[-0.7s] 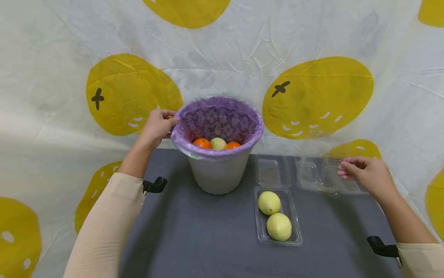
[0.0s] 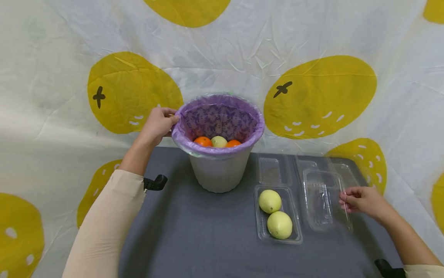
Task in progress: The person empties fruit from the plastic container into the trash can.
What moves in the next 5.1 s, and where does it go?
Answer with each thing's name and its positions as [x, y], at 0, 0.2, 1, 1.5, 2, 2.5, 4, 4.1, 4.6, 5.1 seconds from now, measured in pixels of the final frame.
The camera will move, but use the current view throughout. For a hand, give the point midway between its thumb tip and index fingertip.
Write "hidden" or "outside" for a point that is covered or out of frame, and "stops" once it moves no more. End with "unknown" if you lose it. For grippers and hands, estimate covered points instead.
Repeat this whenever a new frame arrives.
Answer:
clear plastic container: [326, 200] [328, 204] [332, 219] stops
right hand: [345, 199] [348, 204] [352, 218] [357, 210] [347, 192] [324, 189] [295, 212] [295, 212] [296, 208] [298, 206]

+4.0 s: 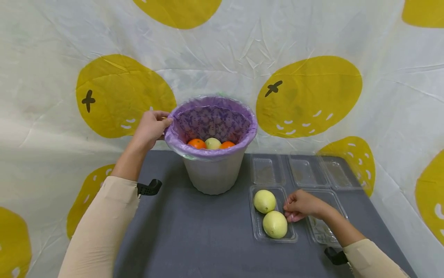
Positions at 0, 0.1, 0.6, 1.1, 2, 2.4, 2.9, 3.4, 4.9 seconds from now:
clear plastic container: [273, 214] [273, 214] [273, 212] [276, 211] [279, 189] [280, 177] [284, 158] [284, 135] [249, 93]
smaller yellow lemon: [264, 202] [264, 202] [264, 200] [266, 199] [269, 177] [271, 165] [276, 147] [276, 124] [245, 81]
larger yellow lemon: [275, 225] [275, 225] [276, 222] [279, 221] [282, 200] [283, 187] [286, 169] [286, 146] [251, 103]
right hand: [289, 212] [289, 211] [290, 208] [292, 205] [297, 183] [300, 171] [305, 154] [305, 131] [274, 88]

